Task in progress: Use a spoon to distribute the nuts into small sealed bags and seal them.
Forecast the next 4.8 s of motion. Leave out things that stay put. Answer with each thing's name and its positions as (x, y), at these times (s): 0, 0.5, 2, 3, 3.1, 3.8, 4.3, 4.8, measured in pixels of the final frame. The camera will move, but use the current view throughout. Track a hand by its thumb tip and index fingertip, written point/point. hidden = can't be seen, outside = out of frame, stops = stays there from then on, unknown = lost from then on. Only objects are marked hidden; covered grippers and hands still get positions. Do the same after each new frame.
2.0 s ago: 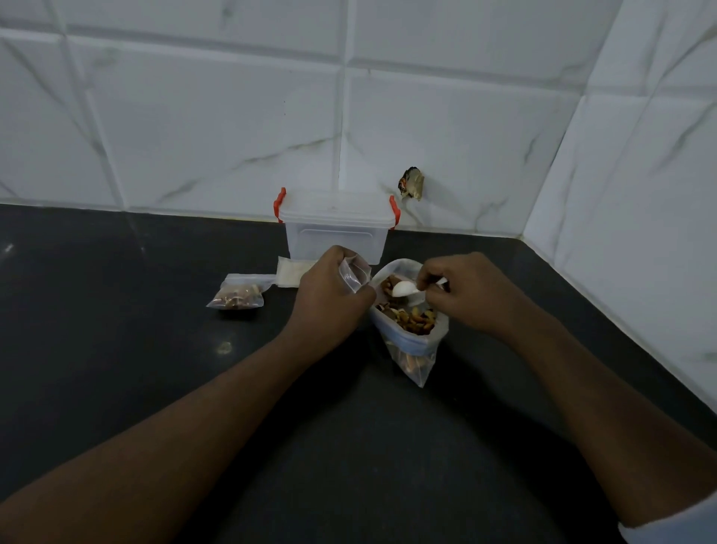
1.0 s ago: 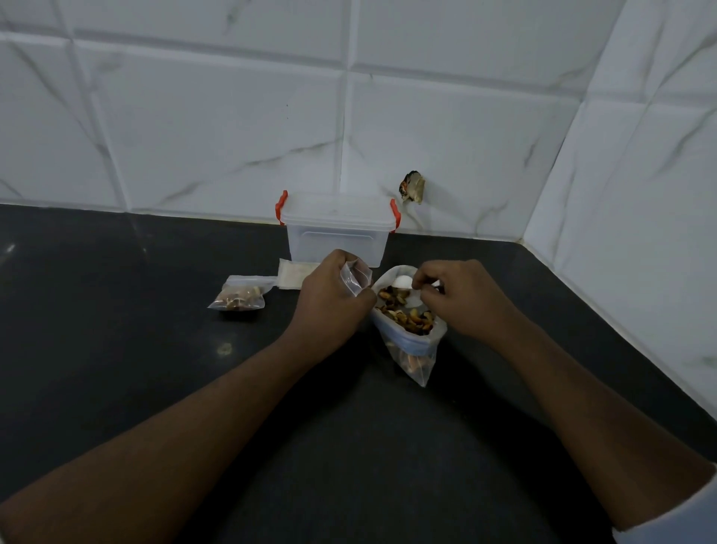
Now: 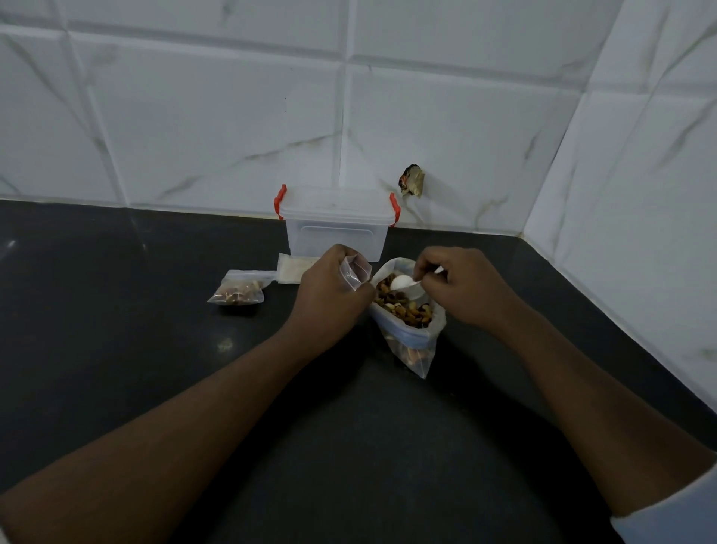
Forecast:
white plastic spoon: (412, 282) (416, 283) (401, 254) (427, 280) (427, 273) (383, 266) (423, 296) (421, 295)
small clear zip bag: (355, 273) (355, 272) (358, 275) (358, 275) (358, 275) (360, 277) (353, 263) (350, 291)
left hand: (371, 283)/(364, 262) (373, 283)/(366, 264) (377, 287)/(368, 265) (378, 285)/(369, 265) (378, 285)/(370, 265) (380, 286)/(368, 260) (393, 264)/(361, 251) (306, 209)/(343, 242)
right hand: (427, 275)/(415, 280) (430, 274)/(418, 279) (425, 256)/(413, 250) (447, 274)/(436, 272) (447, 271)/(437, 266) (411, 271)/(399, 262) (430, 286)/(417, 282) (374, 282)/(366, 282)

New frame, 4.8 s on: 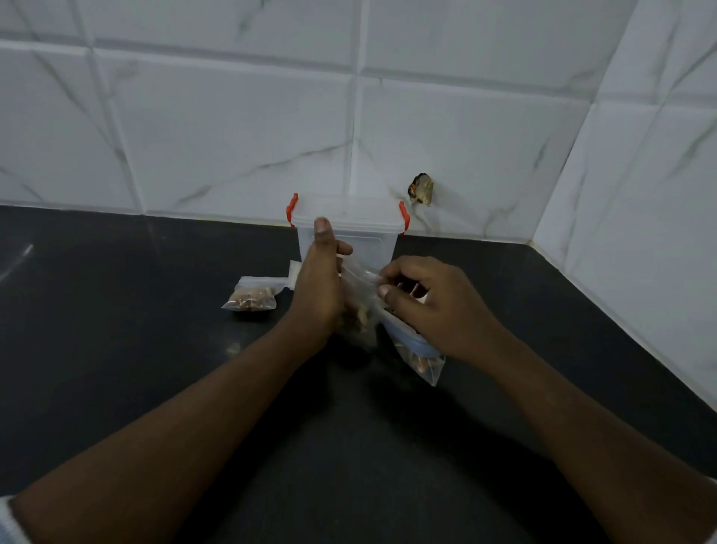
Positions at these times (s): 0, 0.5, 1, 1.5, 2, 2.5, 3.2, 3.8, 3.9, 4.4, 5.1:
small clear zip bag: (361, 298) (379, 276) (390, 270) (386, 268) (394, 272) (397, 282) (395, 278) (394, 295) (394, 292) (392, 289) (397, 287)
left hand: (319, 219)/(354, 251) (343, 211)/(379, 248) (392, 303)/(381, 250) (392, 296)/(381, 253) (387, 285)/(385, 261) (391, 281)/(390, 262) (370, 255)/(388, 261) (389, 272)/(394, 269) (385, 266)/(393, 266) (377, 259)/(383, 261) (376, 258)/(374, 270)
right hand: (384, 291)/(377, 290) (412, 257)/(404, 256) (414, 254)/(415, 232) (404, 272)/(399, 266) (407, 279)/(404, 273) (412, 277)/(404, 271) (418, 260)/(410, 277) (404, 272)/(403, 276) (407, 270)/(406, 273) (419, 260)/(418, 266) (419, 258)/(416, 267)

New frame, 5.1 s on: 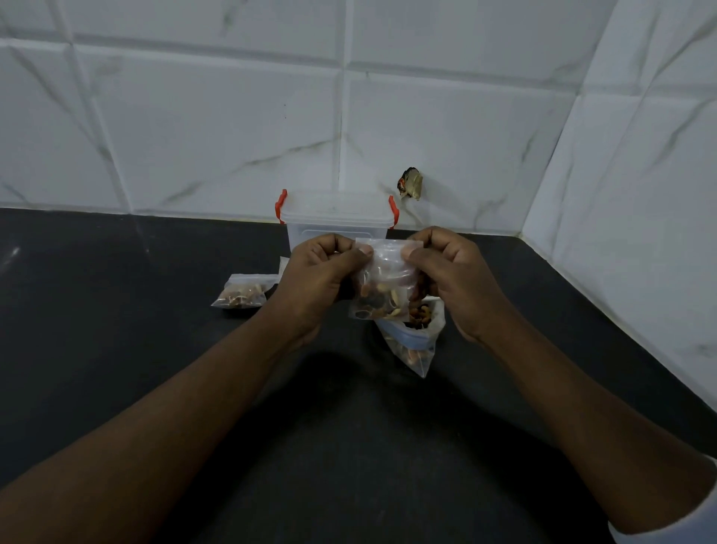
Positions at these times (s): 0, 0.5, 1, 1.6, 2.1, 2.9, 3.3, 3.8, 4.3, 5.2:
small clear zip bag: (385, 280) (381, 292) (390, 289) (390, 286) (373, 278) (235, 294) stops
left hand: (364, 252)/(362, 264) (374, 261)/(378, 267) (371, 260)/(371, 269) (367, 254)/(364, 264) (357, 248)/(360, 252) (247, 276)/(261, 262) (282, 258)/(278, 252) (296, 278)/(310, 261) (290, 272)/(308, 257) (372, 236)/(362, 222)
right hand: (407, 251)/(404, 260) (398, 255)/(397, 265) (405, 255)/(403, 268) (404, 250)/(410, 263) (394, 272)/(394, 275) (389, 280)/(378, 280) (388, 281)/(377, 280) (387, 283)/(377, 284) (387, 283)/(378, 286) (385, 266)/(388, 248)

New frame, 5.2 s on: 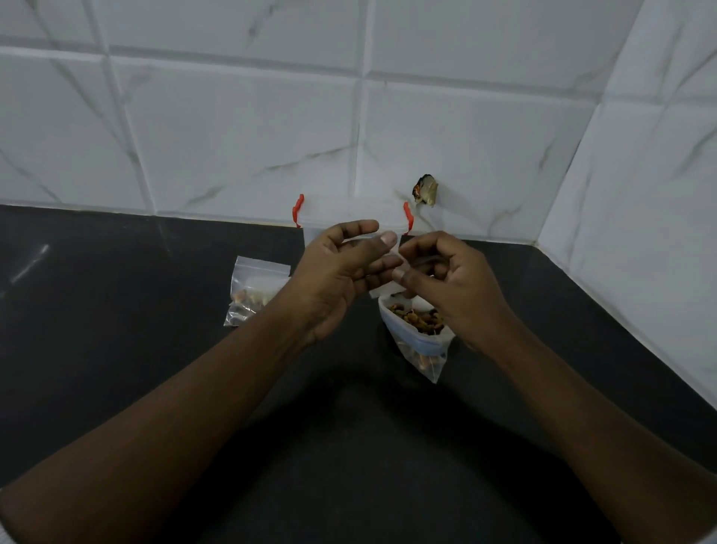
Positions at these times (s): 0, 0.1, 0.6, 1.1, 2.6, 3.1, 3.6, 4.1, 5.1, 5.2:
small clear zip bag: (387, 275) (388, 274) (390, 273) (391, 269) (387, 277) (390, 275) (383, 266) (394, 250) (381, 270) (386, 264)
left hand: (387, 241)/(377, 227) (389, 246)/(378, 226) (384, 252)/(372, 233) (390, 262)/(377, 238) (395, 273)/(383, 247) (393, 274)/(388, 245) (356, 251)/(364, 249) (352, 260)/(363, 242) (350, 241)/(351, 242) (335, 236)/(337, 239)
right hand: (398, 270)/(402, 253) (398, 270)/(401, 253) (401, 269)/(395, 255) (403, 270)/(396, 257) (412, 264)/(398, 259) (401, 278)/(393, 266) (409, 271)/(406, 252) (420, 258)/(421, 241) (409, 275)/(405, 252) (414, 271)/(409, 249)

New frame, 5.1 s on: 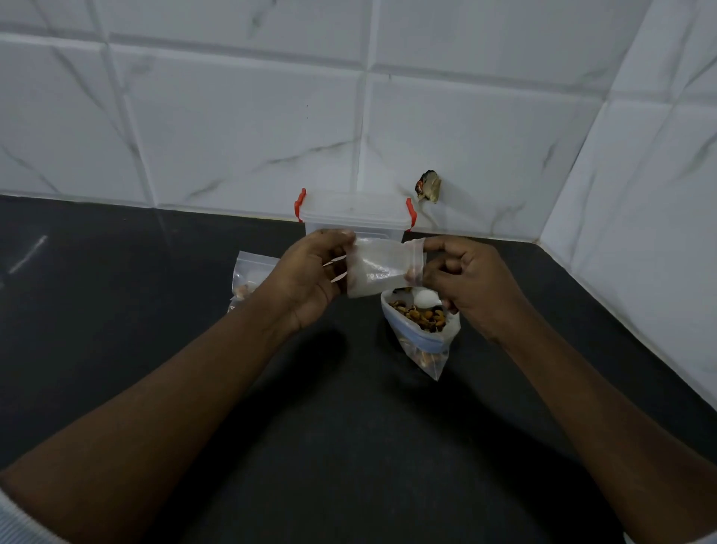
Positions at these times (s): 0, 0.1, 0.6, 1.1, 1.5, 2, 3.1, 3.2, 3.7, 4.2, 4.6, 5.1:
white plastic spoon: (435, 301) (435, 301) (435, 301) (435, 301) (435, 301) (436, 289) (412, 276) (415, 283) (426, 283) (434, 289) (418, 258) (389, 270)
small clear zip bag: (384, 267) (389, 261) (382, 270) (392, 276) (372, 268) (374, 270) (373, 268) (371, 269) (372, 269) (368, 270) (375, 279) (364, 277)
left hand: (354, 238)/(355, 239) (338, 232)/(340, 235) (351, 242)/(336, 230) (405, 298)/(403, 238) (395, 281)/(379, 252) (389, 286)/(380, 262) (388, 281)/(378, 258) (386, 281)/(378, 258) (384, 282)/(376, 257) (393, 278)/(378, 257) (396, 292)/(386, 265) (396, 288)/(381, 264)
right hand: (412, 272)/(409, 250) (417, 269)/(413, 246) (411, 274)/(407, 254) (396, 278)/(395, 270) (454, 266)/(449, 259) (454, 289)/(444, 286) (423, 278)/(422, 287) (424, 282)/(423, 290) (435, 277)/(438, 288) (450, 276)/(457, 292) (441, 255)/(434, 263) (422, 275)/(408, 265)

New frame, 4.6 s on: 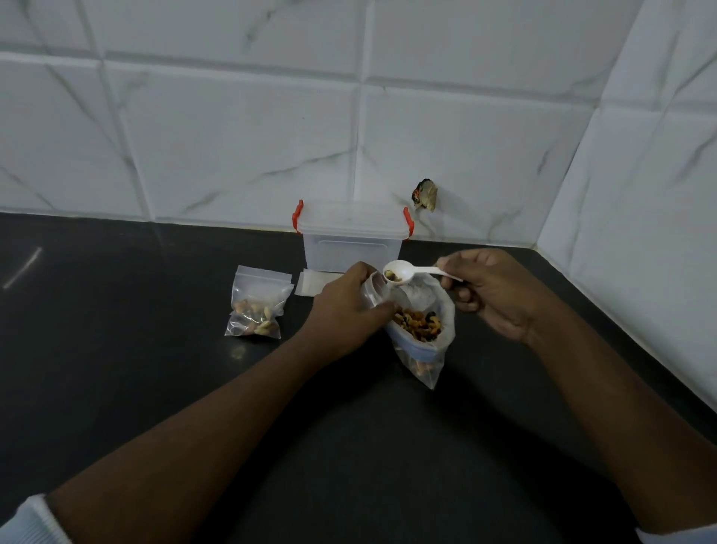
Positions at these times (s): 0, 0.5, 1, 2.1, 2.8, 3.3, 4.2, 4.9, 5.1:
white plastic spoon: (417, 270) (389, 284) (417, 301) (434, 281) (428, 292) (438, 302) (436, 305) (399, 278) (392, 282)
right hand: (439, 265)/(433, 273) (421, 285)/(407, 276) (438, 297)/(422, 297) (456, 277)/(446, 274) (451, 288)/(436, 285) (453, 291)/(443, 297) (455, 298)/(445, 294) (429, 280)/(422, 271) (424, 293)/(416, 283)

